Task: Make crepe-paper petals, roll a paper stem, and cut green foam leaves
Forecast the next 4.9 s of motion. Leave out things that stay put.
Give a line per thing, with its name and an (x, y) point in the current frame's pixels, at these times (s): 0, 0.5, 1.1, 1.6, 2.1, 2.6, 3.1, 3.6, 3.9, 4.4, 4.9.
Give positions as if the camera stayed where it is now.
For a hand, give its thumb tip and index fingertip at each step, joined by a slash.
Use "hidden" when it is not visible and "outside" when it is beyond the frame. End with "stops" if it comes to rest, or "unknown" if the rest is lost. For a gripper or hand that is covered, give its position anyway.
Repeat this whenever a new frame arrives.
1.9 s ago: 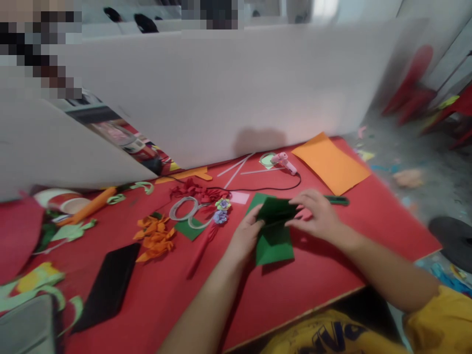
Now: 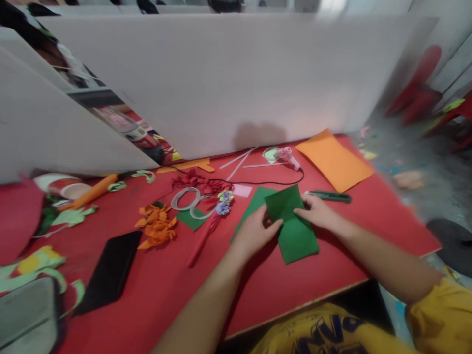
green paper sheet with folds: (291, 218) (296, 221) (296, 221) (297, 219) (296, 218) (296, 217) (296, 216) (296, 213) (295, 211) stops
green utility knife: (330, 196) (330, 196) (325, 195) (302, 219) (299, 222) (308, 218) (321, 215) (334, 212) (342, 204) (339, 201) (339, 201)
left hand: (283, 221)/(279, 206) (292, 245)/(293, 214) (289, 235)/(291, 210) (291, 236)/(290, 206) stops
right hand: (293, 211)/(289, 205) (298, 214)/(298, 208) (334, 200)/(332, 196) (311, 221)/(304, 218) (306, 223)/(301, 221) (314, 220)/(313, 220) (325, 218)/(324, 217) (337, 215)/(336, 214) (342, 208)/(340, 202) (306, 271)/(293, 235) (306, 279)/(291, 240)

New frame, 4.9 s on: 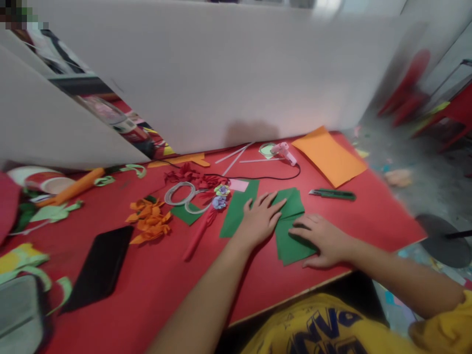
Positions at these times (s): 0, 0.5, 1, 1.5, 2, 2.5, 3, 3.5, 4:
green paper sheet with folds: (291, 204) (288, 202) (288, 204) (288, 208) (284, 209) (281, 202) (285, 216) (283, 217) (284, 209)
green paper square with diagonal crease: (294, 245) (288, 251) (287, 253) (292, 253) stops
left hand: (278, 212)/(285, 201) (279, 213)/(279, 198) (279, 213)/(279, 199) (278, 211)/(273, 196) (276, 211)/(270, 203) unknown
right hand: (303, 269)/(287, 233) (290, 283)/(277, 231) (291, 287)/(275, 238) (299, 263)/(291, 227) (304, 235)/(298, 225) (284, 204)/(286, 197) (285, 205)/(288, 201) (286, 206)/(286, 204) (289, 205)/(290, 204)

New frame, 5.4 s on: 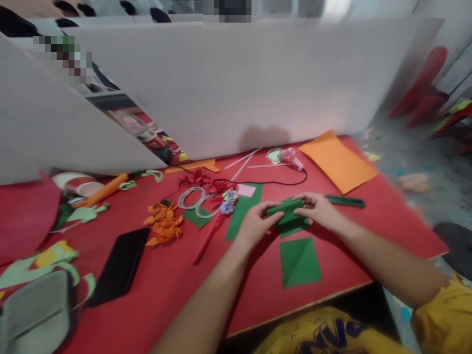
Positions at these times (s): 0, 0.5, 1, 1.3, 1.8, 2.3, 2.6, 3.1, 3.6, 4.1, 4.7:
left hand: (284, 214)/(281, 205) (281, 208)/(280, 207) (285, 212)/(282, 210) (286, 214)/(284, 211) (288, 215)/(288, 215) (285, 213)/(288, 213) (278, 208)/(281, 209) (287, 216)/(284, 216) (287, 216)/(290, 215) (284, 214)/(284, 205) (281, 214)/(283, 215)
right hand: (293, 213)/(292, 202) (293, 212)/(294, 201) (291, 214)/(292, 208) (291, 210)/(292, 211) (288, 215)/(290, 216) (294, 210)/(291, 212) (299, 202)/(296, 202) (292, 210)/(294, 208) (290, 218)/(291, 212) (296, 208)/(300, 205) (293, 219)/(292, 204)

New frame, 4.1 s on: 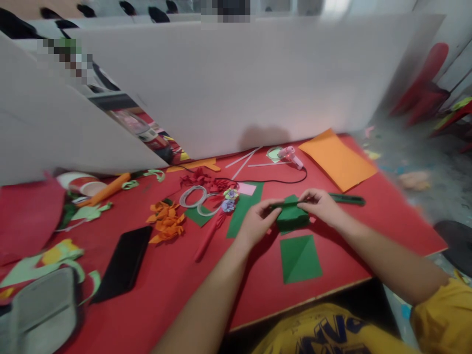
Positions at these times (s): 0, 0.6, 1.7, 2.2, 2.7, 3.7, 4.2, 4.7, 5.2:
left hand: (284, 211)/(284, 203) (281, 212)/(283, 213) (282, 207)/(285, 206) (280, 204)/(281, 204) (278, 204)/(277, 202) (280, 202)/(277, 198) (280, 203)/(277, 196) (285, 207)/(284, 200) (272, 201)/(268, 194)
right hand: (296, 206)/(300, 203) (293, 216)/(292, 201) (297, 200)/(299, 201) (294, 201)/(296, 200) (293, 200)/(295, 200) (296, 198)/(298, 194) (297, 198)/(299, 187) (288, 211)/(290, 211) (303, 193)/(302, 190)

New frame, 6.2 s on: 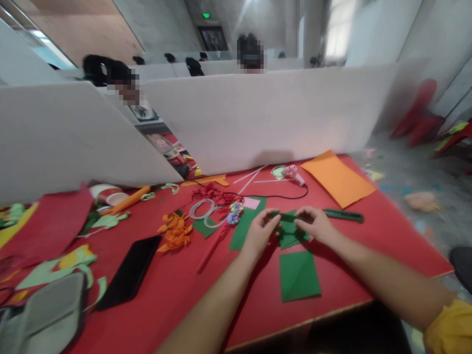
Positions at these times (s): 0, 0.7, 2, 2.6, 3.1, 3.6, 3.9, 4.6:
green paper sheet with folds: (288, 224) (293, 228) stops
left hand: (283, 216)/(280, 213) (287, 226)/(287, 224) (288, 230)/(289, 227) (285, 228)/(286, 230) (287, 229)/(291, 230) (284, 227)/(285, 231) (282, 223)/(282, 225) (288, 229)/(285, 227)
right hand: (293, 222)/(296, 219) (294, 222)/(296, 218) (293, 227)/(293, 225) (296, 224)/(293, 222) (294, 230)/(291, 229) (297, 222)/(298, 224) (298, 218)/(298, 219) (294, 231)/(292, 228)

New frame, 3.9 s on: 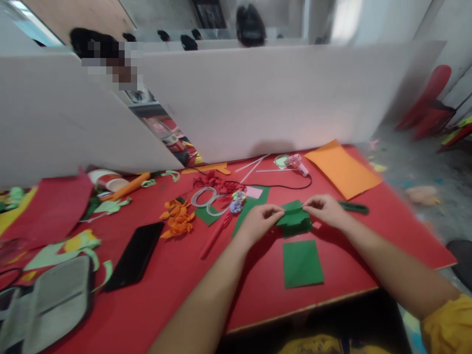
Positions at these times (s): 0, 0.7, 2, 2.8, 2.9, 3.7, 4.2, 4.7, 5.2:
right hand: (302, 208)/(302, 209) (298, 221)/(295, 218) (305, 210)/(300, 211) (299, 214)/(297, 212) (299, 214)/(297, 211) (298, 215)/(297, 212) (297, 217)/(297, 215) stops

